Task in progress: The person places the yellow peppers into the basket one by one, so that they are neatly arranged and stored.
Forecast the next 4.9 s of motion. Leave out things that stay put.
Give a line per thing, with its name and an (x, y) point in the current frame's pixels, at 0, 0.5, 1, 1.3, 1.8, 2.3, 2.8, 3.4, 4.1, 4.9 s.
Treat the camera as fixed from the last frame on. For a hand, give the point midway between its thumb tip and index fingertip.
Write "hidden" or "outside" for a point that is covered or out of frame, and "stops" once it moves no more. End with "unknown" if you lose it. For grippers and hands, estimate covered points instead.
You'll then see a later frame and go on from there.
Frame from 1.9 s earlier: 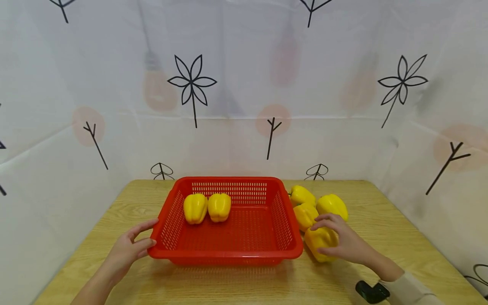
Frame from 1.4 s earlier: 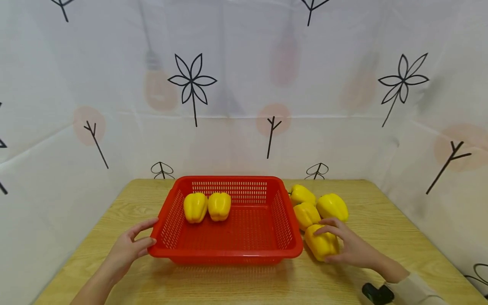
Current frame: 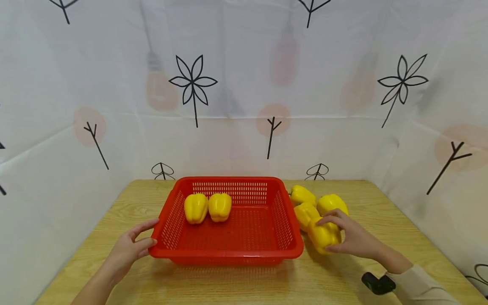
yellow bell pepper: (324, 236) (326, 224) (318, 214) (314, 210) (306, 205) (294, 200) (280, 195) (268, 191) (253, 191) (245, 201)
right hand: (328, 240) (329, 228) (323, 219) (319, 214) (311, 210) (299, 205) (284, 199) (271, 194) (255, 194) (246, 203)

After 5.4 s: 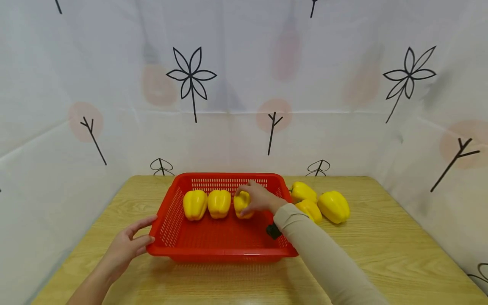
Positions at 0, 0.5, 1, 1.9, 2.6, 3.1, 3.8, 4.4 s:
right hand: (244, 207) (245, 207) (246, 200) (248, 191) (269, 186) (287, 185) (309, 192) (322, 198)

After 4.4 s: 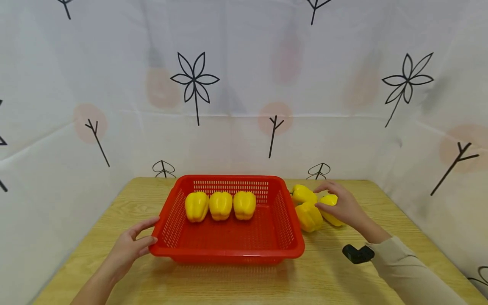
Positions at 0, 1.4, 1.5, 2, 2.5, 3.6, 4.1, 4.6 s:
yellow bell pepper: (332, 209) (335, 211) (336, 212) (335, 214) (334, 215) (335, 202) (331, 196) (320, 191)
right hand: (323, 200) (340, 215) (341, 216) (343, 218) (340, 219) (342, 206) (339, 200) (328, 197)

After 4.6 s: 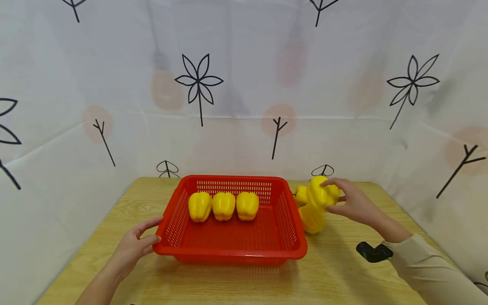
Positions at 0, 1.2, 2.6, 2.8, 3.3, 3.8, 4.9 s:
yellow bell pepper: (323, 193) (290, 189) (243, 194) (237, 195) (218, 204) (205, 217) (197, 231)
right hand: (331, 199) (297, 194) (250, 200) (243, 201) (222, 209) (210, 222) (209, 230)

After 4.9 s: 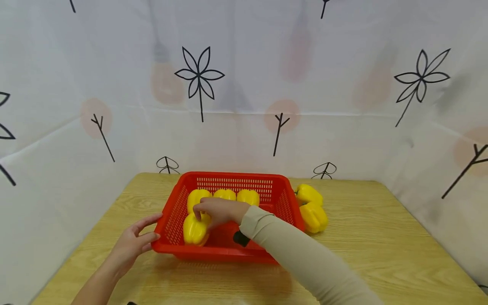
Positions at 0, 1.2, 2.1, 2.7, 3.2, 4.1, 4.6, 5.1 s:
right hand: (208, 228) (216, 203) (257, 197) (280, 203) (296, 205) (318, 210) (318, 212) (318, 215)

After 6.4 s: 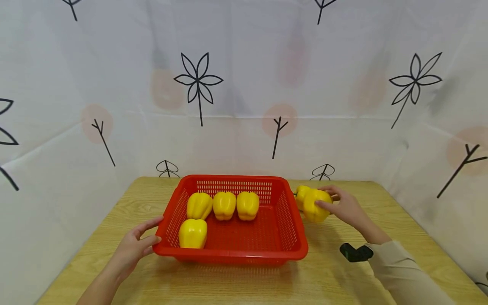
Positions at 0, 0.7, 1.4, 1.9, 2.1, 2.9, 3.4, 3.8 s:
yellow bell pepper: (317, 205) (312, 192) (293, 189) (277, 190) (271, 191) (245, 203) (231, 215) (219, 231)
right hand: (325, 197) (321, 184) (301, 180) (285, 181) (278, 182) (251, 195) (237, 209) (237, 218)

